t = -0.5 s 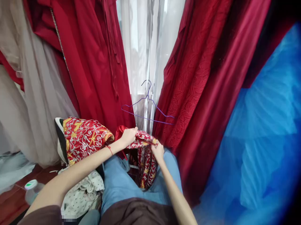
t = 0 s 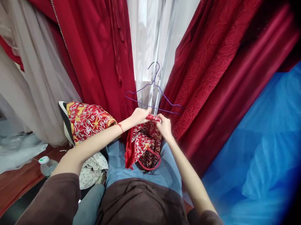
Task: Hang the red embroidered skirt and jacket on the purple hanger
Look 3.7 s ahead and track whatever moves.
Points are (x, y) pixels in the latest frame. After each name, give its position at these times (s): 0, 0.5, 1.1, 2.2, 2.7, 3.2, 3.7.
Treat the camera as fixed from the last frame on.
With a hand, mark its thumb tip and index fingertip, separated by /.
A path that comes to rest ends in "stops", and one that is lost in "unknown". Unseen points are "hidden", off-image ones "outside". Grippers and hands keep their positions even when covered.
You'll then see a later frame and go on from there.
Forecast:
red embroidered skirt: (145, 142) (150, 143) (148, 136) (155, 138) (156, 137) (157, 132) (154, 131)
left hand: (151, 119)/(149, 113) (140, 140)/(134, 139) (138, 110)/(140, 110) (141, 115)/(138, 116) (139, 118)/(136, 118) (139, 116)/(136, 118) (133, 120)/(127, 116)
right hand: (156, 120)/(154, 118) (168, 121)/(166, 119) (169, 120)/(166, 116) (183, 120)/(184, 122) (185, 113)/(186, 115) (167, 97)/(167, 99) (163, 99)/(161, 99)

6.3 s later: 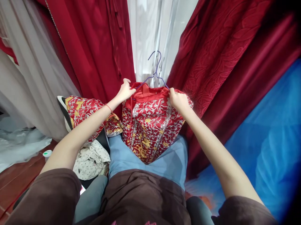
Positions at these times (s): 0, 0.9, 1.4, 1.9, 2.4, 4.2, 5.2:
red embroidered skirt: (151, 124) (150, 123) (149, 124) (147, 126) (145, 122) (145, 125) (151, 122)
left hand: (134, 90)/(132, 83) (129, 94)/(128, 87) (132, 87)/(128, 94) (131, 87)/(131, 93) (133, 91)/(132, 86) unknown
right hand: (171, 94)/(171, 92) (164, 103)/(169, 90) (147, 106)/(147, 99) (145, 125)/(147, 124) (140, 57)/(142, 64) (131, 76)/(134, 80) (134, 126)/(135, 129)

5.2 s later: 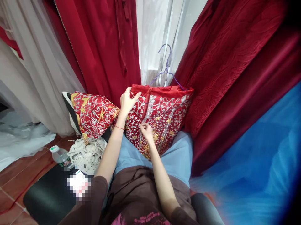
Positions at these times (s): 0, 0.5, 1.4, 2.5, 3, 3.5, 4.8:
red embroidered skirt: (158, 120) (158, 117) (156, 113) (154, 116) (151, 117) stops
left hand: (141, 91)/(136, 90) (138, 92)/(137, 92) (140, 129)/(141, 131) (143, 112)/(142, 114) (143, 113)/(143, 115) (141, 88)/(138, 82) (128, 80)/(128, 84)
right hand: (139, 124)/(141, 126) (142, 122)/(143, 124) (139, 127)/(142, 131) (142, 107)/(140, 110) (143, 88)/(142, 94) (168, 93)/(171, 91) (179, 88)/(178, 88)

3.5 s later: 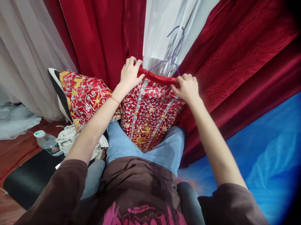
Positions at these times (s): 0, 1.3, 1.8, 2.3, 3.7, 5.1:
red embroidered skirt: (150, 111) (152, 112) (154, 111) (154, 112) (158, 100) (161, 109)
left hand: (144, 77)/(142, 70) (130, 66)/(129, 70) (131, 70)/(130, 70) (135, 72)/(131, 71) (146, 61)/(144, 65) (144, 112)/(141, 114)
right hand: (171, 86)/(175, 84) (184, 82)/(182, 82) (192, 83)/(189, 83) (193, 85)/(194, 85) (147, 71)/(146, 61) (146, 112)/(147, 111)

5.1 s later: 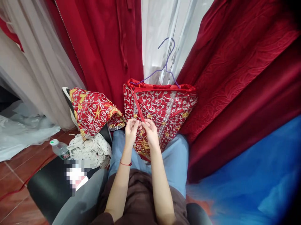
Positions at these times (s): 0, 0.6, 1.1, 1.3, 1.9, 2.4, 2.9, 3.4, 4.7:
left hand: (140, 121)/(138, 123) (138, 121)/(138, 121) (132, 115)/(135, 115) (134, 117)/(135, 118) (135, 121)/(133, 122) (137, 122)/(136, 122) (138, 121)/(138, 121) (142, 119)/(138, 113) (134, 83)/(135, 84)
right hand: (142, 122)/(144, 120) (136, 130)/(133, 129) (136, 131)/(137, 131) (134, 132)/(134, 133) (135, 112)/(136, 110) (140, 112)/(139, 107) (138, 121)/(133, 114) (139, 114)/(138, 115) (135, 83)/(136, 86)

